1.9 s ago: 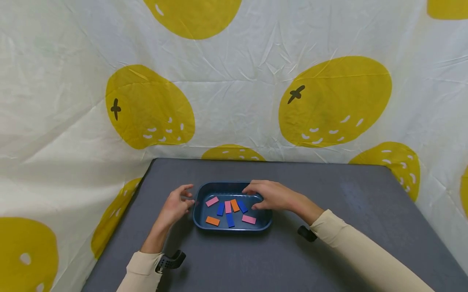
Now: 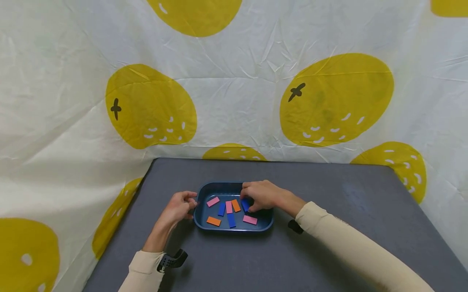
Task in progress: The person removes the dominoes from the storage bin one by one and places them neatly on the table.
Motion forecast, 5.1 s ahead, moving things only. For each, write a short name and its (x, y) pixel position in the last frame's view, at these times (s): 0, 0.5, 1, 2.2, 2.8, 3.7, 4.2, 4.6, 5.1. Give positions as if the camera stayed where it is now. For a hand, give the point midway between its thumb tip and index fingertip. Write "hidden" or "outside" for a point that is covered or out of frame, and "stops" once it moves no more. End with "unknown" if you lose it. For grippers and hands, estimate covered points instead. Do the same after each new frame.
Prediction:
blue domino: (246, 205) (252, 200) (261, 200) (278, 203) (275, 206) (275, 209) stops
right hand: (249, 207) (256, 202) (265, 202) (283, 206) (280, 208) (281, 211) (280, 204) (276, 193) (262, 201)

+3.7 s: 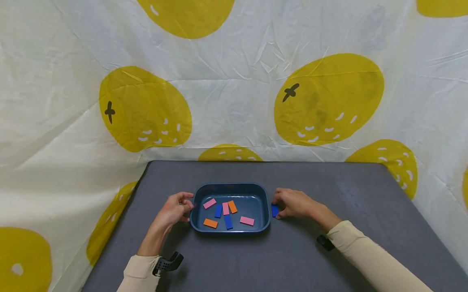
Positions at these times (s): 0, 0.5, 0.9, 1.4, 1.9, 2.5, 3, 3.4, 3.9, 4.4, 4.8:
right hand: (280, 213) (279, 206) (274, 195) (261, 204) (255, 210) (254, 219) (251, 222) (251, 223) stops

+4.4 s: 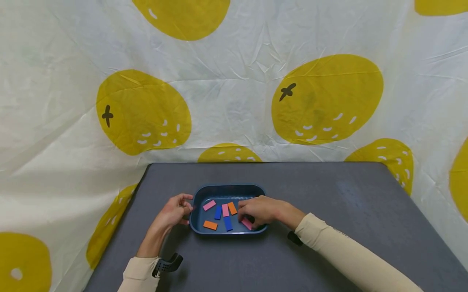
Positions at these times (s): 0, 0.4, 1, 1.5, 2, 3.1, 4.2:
pink domino: (247, 224) (248, 223) (250, 219) (252, 213) (256, 207) (276, 202) (283, 208)
right hand: (249, 227) (251, 226) (253, 221) (255, 216) (260, 210) (281, 204) (287, 209)

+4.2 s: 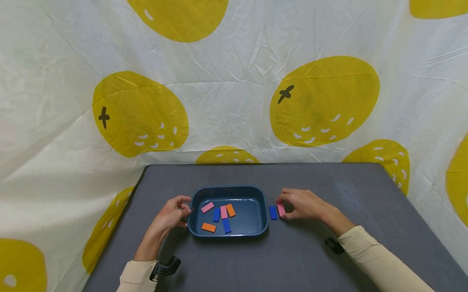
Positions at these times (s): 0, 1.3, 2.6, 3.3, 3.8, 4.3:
right hand: (285, 212) (286, 214) (275, 199) (256, 196) (250, 202) (245, 207)

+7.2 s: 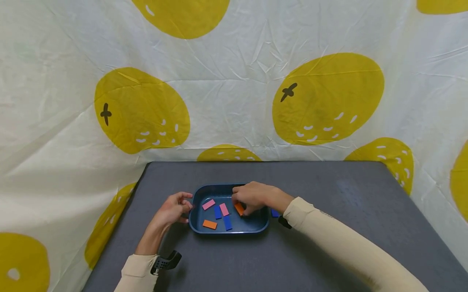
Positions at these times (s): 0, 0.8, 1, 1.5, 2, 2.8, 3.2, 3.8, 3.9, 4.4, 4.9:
orange domino: (239, 208) (250, 205) (253, 203) (262, 200) (274, 199) (288, 205) (289, 207) stops
right hand: (244, 212) (255, 208) (257, 207) (267, 203) (279, 201) (293, 207) (295, 209) (295, 212) (296, 212) (295, 212) (295, 206)

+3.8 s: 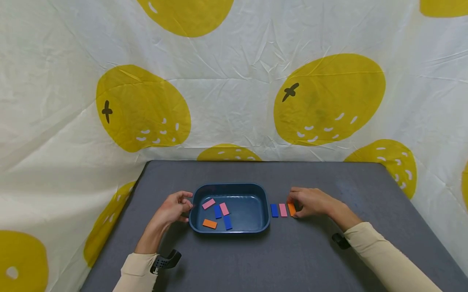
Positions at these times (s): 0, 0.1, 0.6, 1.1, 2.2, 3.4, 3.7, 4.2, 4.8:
right hand: (296, 212) (296, 212) (296, 212) (295, 206) (279, 200) (244, 200) (239, 202) (231, 205) (227, 210)

